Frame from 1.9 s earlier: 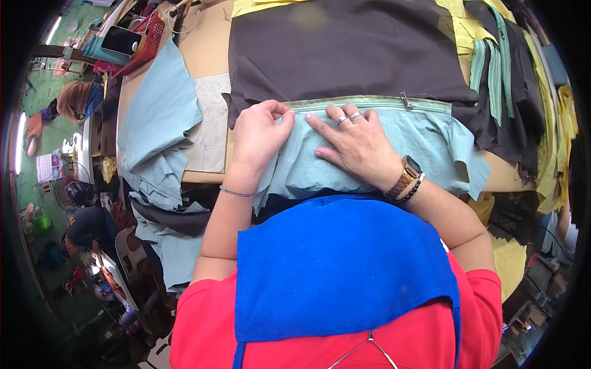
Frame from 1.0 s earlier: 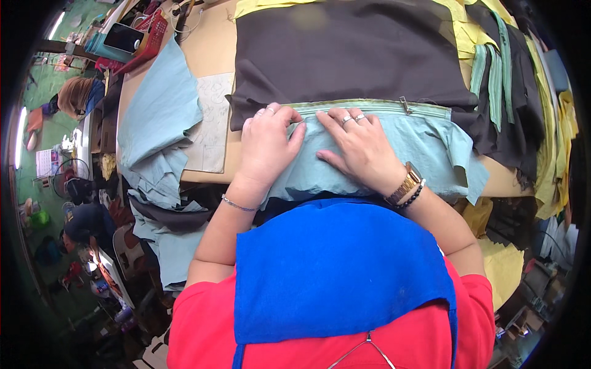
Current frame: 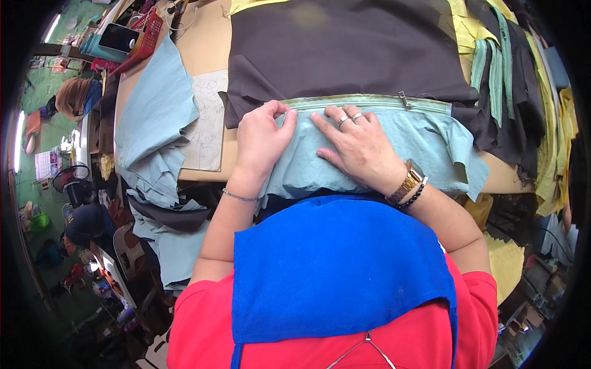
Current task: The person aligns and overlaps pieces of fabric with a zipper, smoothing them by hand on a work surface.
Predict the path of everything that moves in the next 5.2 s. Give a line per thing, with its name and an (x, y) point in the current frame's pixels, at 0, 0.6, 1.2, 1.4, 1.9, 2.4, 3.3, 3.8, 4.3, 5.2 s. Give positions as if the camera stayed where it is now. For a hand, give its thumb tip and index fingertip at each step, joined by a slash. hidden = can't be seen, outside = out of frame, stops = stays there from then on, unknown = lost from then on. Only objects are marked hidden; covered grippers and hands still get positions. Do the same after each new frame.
dark and light blue fabric panel with green zipper: (347, 94) (346, 95) (346, 94) (347, 94) (345, 94) (346, 93) (352, 92) (354, 91) (347, 93) (375, 67)
left hand: (294, 111)/(286, 112) (281, 123)/(278, 117) (269, 115)/(265, 115) (275, 113)/(271, 115) (271, 116)/(267, 117) (269, 114)/(263, 115) (267, 116)/(270, 94) (266, 113)/(264, 105) (312, 1)/outside (331, 94)/(338, 33)
right hand: (321, 150)/(316, 115) (315, 150)/(310, 112) (315, 150)/(310, 113) (316, 150)/(310, 113) (316, 150)/(310, 113) (316, 150)/(310, 113) (380, 148)/(396, 113) (436, 112)/(443, 101) (384, 176)/(385, 155) unknown

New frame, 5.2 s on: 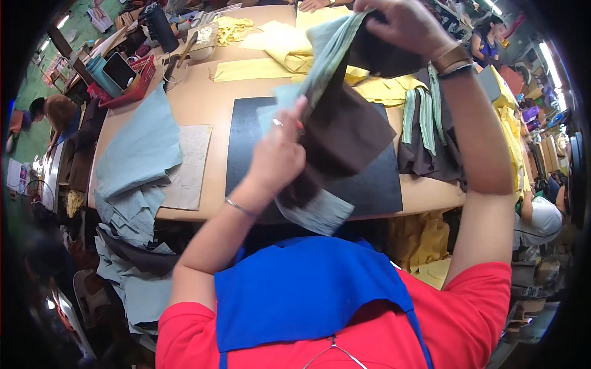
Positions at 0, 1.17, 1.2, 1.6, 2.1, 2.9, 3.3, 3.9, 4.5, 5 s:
dark and light blue fabric panel with green zipper: (328, 120) (312, 116) stops
light blue fabric piece: (140, 148) (143, 147) (140, 148) (148, 140) (146, 66) (265, 92) (272, 95) (381, 75) (361, 127) (300, 256)
light blue fabric piece: hidden hidden hidden hidden (144, 121) (170, 133) (165, 138) (136, 139) (151, 146) (151, 146)
left hand: (296, 143)/(304, 97) (121, 156)/(114, 156) (119, 158)/(112, 158) (101, 136)/(97, 133) (90, 40)/(95, 33) (274, 69)/(270, 48) (239, 71)/(236, 53) (81, 128)/(77, 121) (283, 125)/(282, 114) (154, 264)/(149, 246)
right hand: (378, 21)/(368, 11) (356, 195)/(351, 185) (356, 194)/(351, 185) (353, 193)/(350, 188) (351, 192)/(348, 189) (283, 67)/(288, 53) (300, 61)/(301, 48) (409, 21)/(406, 14) (421, 106)/(419, 96) (453, 232)/(443, 220)

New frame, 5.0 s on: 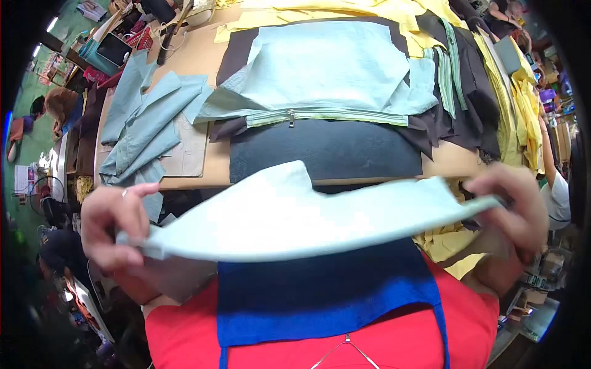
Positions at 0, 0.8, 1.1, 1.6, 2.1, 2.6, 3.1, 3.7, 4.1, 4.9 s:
light blue fabric piece: (309, 221) (309, 166) (312, 167) (310, 165) (310, 165) (310, 165) (318, 165) (319, 165) (318, 163) (312, 169)
left hand: (149, 235)/(144, 215) (259, 166)/(252, 153) (256, 191)/(264, 187) (298, 127)/(292, 116) (285, 105)/(287, 103) (297, 105)/(296, 93) (320, 132)/(314, 130) (313, 127)/(312, 124) (307, 123)/(308, 123) (297, 141)/(291, 137)
right hand: (479, 204)/(469, 188) (347, 147)/(356, 136) (346, 144)/(354, 135) (338, 139)/(345, 134) (338, 140)/(344, 134) (338, 138)/(344, 136) (347, 133)/(351, 133) (350, 131)/(351, 129) (362, 132)/(354, 129) (353, 142)/(360, 136)

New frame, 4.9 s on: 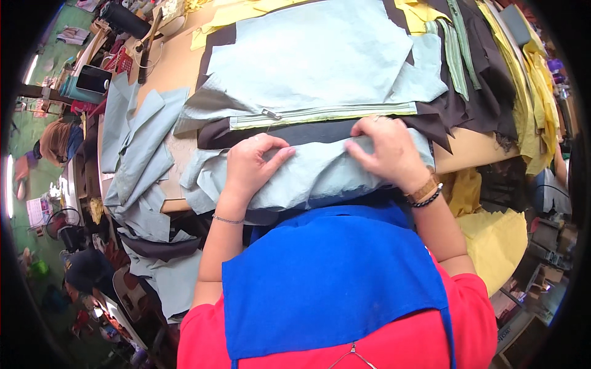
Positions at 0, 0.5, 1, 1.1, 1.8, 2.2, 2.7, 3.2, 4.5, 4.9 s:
light blue fabric piece: (312, 175) (316, 172) (322, 163) (322, 162) (322, 162) (323, 160) stops
left hand: (290, 150)/(282, 146) (305, 146)/(297, 142) (313, 119)/(301, 116) (313, 118)/(301, 117) (315, 117)/(301, 117) (315, 119)/(304, 117) (353, 159)/(339, 118) (361, 168)/(348, 116) (374, 165)/(358, 113) (375, 165)/(359, 113)
right hand: (353, 143)/(360, 135) (348, 142)/(354, 139) (352, 118)/(359, 116) (353, 118)/(359, 115) (352, 115)/(360, 113) (350, 116)/(357, 114) (365, 118)/(372, 115) (379, 110)/(386, 109) (390, 118)/(396, 116) (403, 127)/(400, 121)

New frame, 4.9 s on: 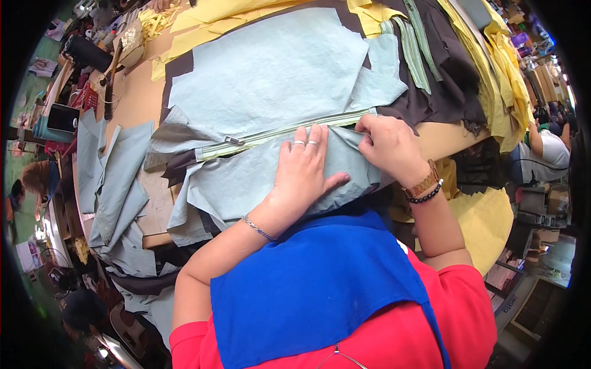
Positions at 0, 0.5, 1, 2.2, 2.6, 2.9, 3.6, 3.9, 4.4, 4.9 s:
left hand: (344, 175)/(321, 126) (344, 176)/(321, 126) (344, 176)/(321, 127) (360, 167)/(339, 122) (360, 170)/(342, 120) (361, 171)/(345, 120) (362, 168)/(350, 120) (368, 167)/(358, 120) (369, 170)/(358, 120) (280, 167)/(268, 139)
right hand: (366, 133)/(363, 128) (420, 101)/(418, 97) (356, 125)/(358, 119) (361, 123)/(362, 119) (376, 121)/(378, 116) (373, 120)/(378, 119) (372, 120)/(377, 117) (373, 121)/(379, 118) (377, 118)/(378, 111) (350, 127)/(344, 107)

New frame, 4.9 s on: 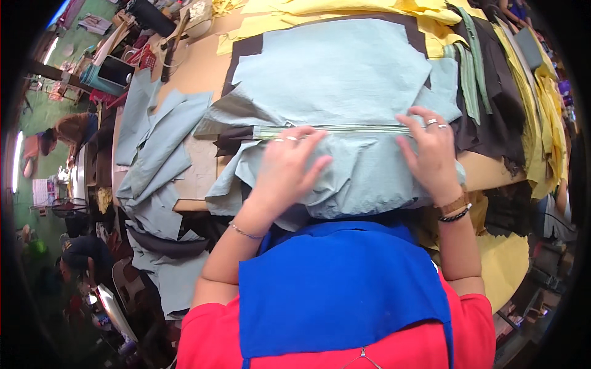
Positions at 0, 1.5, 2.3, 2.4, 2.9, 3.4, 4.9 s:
light blue fabric piece: (344, 175) (328, 178) (332, 175) (332, 176) (332, 175) (332, 175) (327, 177)
left hand: (331, 161)/(325, 132) (273, 157)/(270, 155) (312, 150)/(307, 137) (319, 148)/(314, 139) (315, 135)/(309, 135) (316, 135)/(309, 135) (292, 137)/(283, 137)
right hand: (402, 138)/(401, 117) (336, 155)/(335, 138) (348, 140)/(343, 127) (348, 141)/(342, 129) (347, 141)/(344, 131) (347, 142)/(345, 135) (339, 151)/(329, 138)

